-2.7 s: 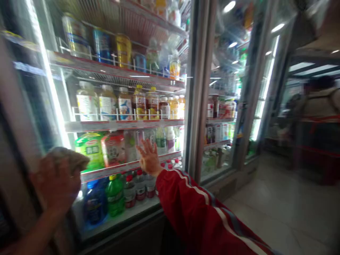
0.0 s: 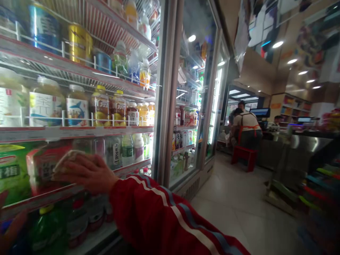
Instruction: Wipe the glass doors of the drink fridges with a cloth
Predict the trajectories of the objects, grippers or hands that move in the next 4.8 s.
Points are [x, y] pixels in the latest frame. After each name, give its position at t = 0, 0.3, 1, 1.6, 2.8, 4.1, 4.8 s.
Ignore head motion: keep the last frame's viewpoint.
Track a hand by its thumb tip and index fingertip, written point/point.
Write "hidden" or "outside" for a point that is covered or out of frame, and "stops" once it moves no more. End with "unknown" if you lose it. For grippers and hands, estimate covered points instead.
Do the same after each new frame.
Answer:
beige cleaning cloth: [70, 161] [71, 163] [66, 182] [85, 175] [121, 157] [145, 150] [151, 138]
right hand: [81, 178]/[64, 176] [83, 179]/[65, 175] [74, 198]/[53, 194] [90, 187]/[77, 180] [122, 168]/[114, 160] [144, 160]/[140, 151] [148, 146]/[148, 136]

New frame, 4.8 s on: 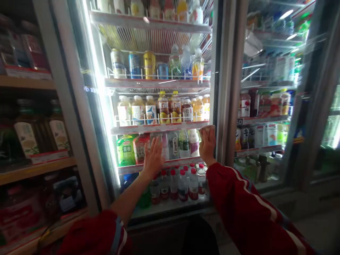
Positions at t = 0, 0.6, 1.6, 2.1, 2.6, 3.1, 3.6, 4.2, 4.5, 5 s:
beige cleaning cloth: [206, 132] [188, 131] [148, 139] [144, 140] [136, 140] [125, 134] [121, 136] [127, 137] [129, 138] [135, 140]
left hand: [163, 156]/[164, 143] [153, 154]/[152, 142] [151, 148]/[154, 140] [141, 146]/[145, 138] [136, 146]/[138, 136] [128, 143]/[125, 132] [125, 144]/[121, 133] [129, 145]/[126, 134] [129, 147]/[129, 136] [135, 148]/[136, 137]
right hand: [203, 140]/[202, 130] [187, 141]/[182, 131] [153, 150]/[150, 133] [158, 146]/[155, 135] [159, 146]/[155, 137] stops

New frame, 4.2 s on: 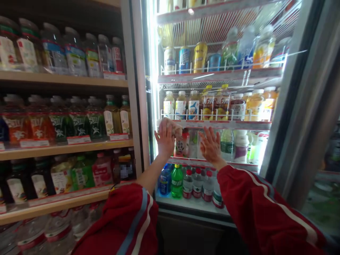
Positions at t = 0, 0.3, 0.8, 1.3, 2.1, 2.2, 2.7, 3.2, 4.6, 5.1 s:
beige cleaning cloth: [171, 128] [173, 130] [178, 132] [181, 134] [174, 131] [173, 132] [184, 128] [198, 124] [220, 128] [219, 129]
left hand: [172, 136]/[171, 125] [173, 138]/[173, 128] [177, 140]/[180, 130] [179, 141]/[182, 133] [175, 143]/[166, 129] [175, 145]/[166, 129] [176, 144]/[169, 130] [175, 143]/[168, 131] [193, 139]/[192, 126] [201, 140]/[202, 127]
right hand: [200, 143]/[197, 133] [201, 143]/[197, 134] [201, 144]/[197, 133] [200, 143]/[197, 134] [172, 140]/[168, 134] [173, 140]/[169, 135] [182, 139]/[177, 131] [195, 134]/[191, 125] [217, 137]/[214, 128] [218, 138]/[213, 130]

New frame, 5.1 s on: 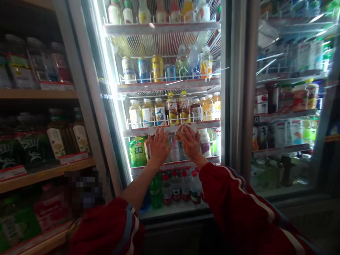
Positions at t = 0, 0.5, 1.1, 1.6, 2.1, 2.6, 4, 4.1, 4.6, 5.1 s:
beige cleaning cloth: [183, 132] [189, 130] [202, 128] [210, 127] [203, 119] [195, 115] [160, 130] [151, 129] [150, 131] [145, 126]
left hand: [169, 145]/[168, 132] [175, 146]/[175, 135] [183, 147]/[184, 136] [186, 147]/[187, 136] [170, 141]/[169, 129] [153, 142]/[150, 132] [165, 137]/[165, 129] [154, 134]/[155, 125] [152, 137]/[154, 128] [148, 132]/[147, 122]
right hand: [183, 140]/[178, 134] [188, 139]/[183, 132] [200, 138]/[197, 128] [207, 136]/[205, 126] [201, 128]/[199, 118] [193, 124]/[191, 113] [174, 142]/[171, 131] [174, 143]/[171, 132] stops

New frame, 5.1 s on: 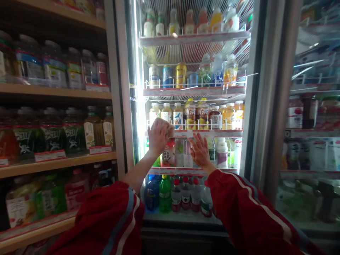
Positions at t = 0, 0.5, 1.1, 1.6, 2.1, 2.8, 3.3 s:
beige cleaning cloth: [164, 128] [156, 127] [164, 136] [164, 139] [189, 122] [188, 125] [191, 126]
left hand: [167, 134]/[167, 124] [159, 132]/[157, 122] [167, 140]/[166, 130] [168, 147]/[161, 134] [161, 155]/[155, 142] [160, 156]/[156, 143] [159, 158]/[156, 145]
right hand: [191, 147]/[188, 139] [191, 147]/[188, 139] [191, 148]/[188, 139] [166, 147]/[161, 139] [183, 129]/[182, 120] [183, 133]/[181, 125] [186, 136]/[184, 128]

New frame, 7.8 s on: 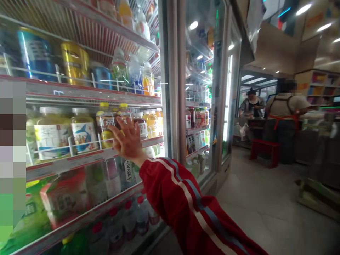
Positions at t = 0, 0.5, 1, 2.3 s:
beige cleaning cloth: hidden hidden [86, 126] [136, 124]
right hand: [113, 138]/[108, 126] [114, 137]/[108, 126] [115, 139]/[110, 128] [135, 133]/[131, 125]

